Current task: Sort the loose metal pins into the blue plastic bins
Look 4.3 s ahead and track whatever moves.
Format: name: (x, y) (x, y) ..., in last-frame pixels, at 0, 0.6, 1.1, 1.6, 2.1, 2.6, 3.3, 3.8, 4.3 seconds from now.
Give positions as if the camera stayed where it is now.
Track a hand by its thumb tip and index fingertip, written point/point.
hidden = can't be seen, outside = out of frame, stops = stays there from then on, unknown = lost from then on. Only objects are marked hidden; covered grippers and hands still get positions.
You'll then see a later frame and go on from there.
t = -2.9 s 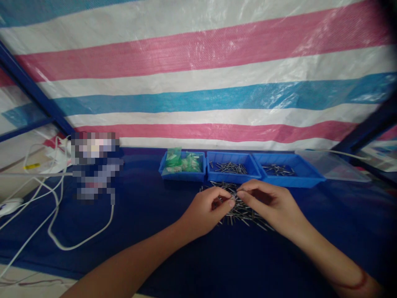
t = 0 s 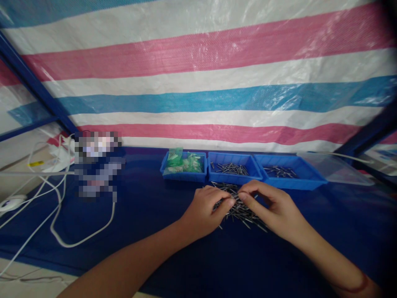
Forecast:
thin metal pin: (236, 196) (232, 193) (285, 163) hidden hidden hidden hidden hidden hidden
left hand: (233, 202)/(233, 206) (230, 197)/(230, 197) (241, 232)/(238, 211) (231, 210)/(231, 211) (227, 196)/(228, 195) (228, 194)/(227, 196) (224, 191)/(226, 191) (227, 193)/(228, 193) (237, 242)/(235, 228)
right hand: (241, 197)/(240, 199) (240, 199)/(237, 199) (291, 169)/(291, 170) (249, 191)/(247, 190) (235, 200)/(231, 204) (231, 200)/(224, 199) (233, 197)/(231, 198) (240, 195)/(238, 193) (277, 166)/(286, 154)

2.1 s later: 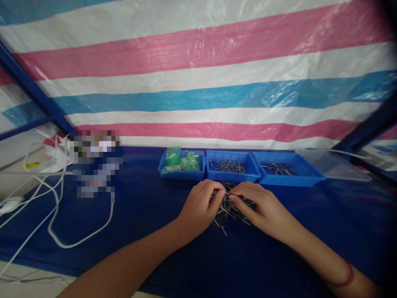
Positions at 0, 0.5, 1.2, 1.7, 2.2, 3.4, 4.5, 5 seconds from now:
thin metal pin: hidden hidden hidden hidden hidden (230, 193) (287, 158) hidden
left hand: (224, 195)/(225, 193) (225, 192)/(225, 194) (222, 189)/(224, 189) (225, 191)/(225, 191) (235, 240)/(233, 226) (230, 198)/(233, 202) (237, 231)/(235, 209) (229, 215)/(231, 211)
right hand: (232, 199)/(228, 202) (228, 198)/(221, 198) (230, 196)/(228, 196) (237, 193)/(236, 191) (274, 163)/(284, 151) (235, 196)/(235, 197) (293, 161)/(292, 162) (253, 178)/(251, 176)

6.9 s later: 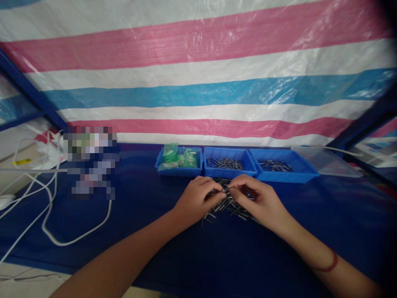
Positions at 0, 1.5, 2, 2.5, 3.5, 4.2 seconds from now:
left hand: (225, 196)/(223, 195) (236, 226)/(234, 191) (244, 224)/(230, 195) (230, 205)/(227, 196) (236, 202)/(236, 200) (229, 192)/(227, 188)
right hand: (231, 191)/(230, 192) (250, 183)/(249, 186) (235, 196)/(232, 196) (236, 198)/(230, 199) (238, 195)/(236, 195) (243, 192)/(239, 194)

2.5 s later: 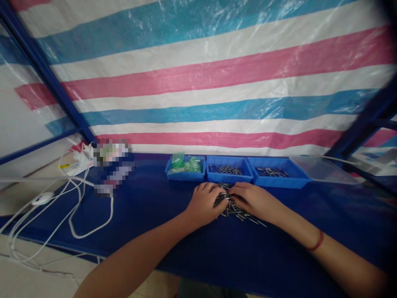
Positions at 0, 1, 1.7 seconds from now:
left hand: (227, 202)/(226, 195) (231, 197)/(232, 197) (225, 189)/(224, 187)
right hand: (233, 197)/(229, 198) (231, 190)/(230, 191) (235, 188)/(232, 190)

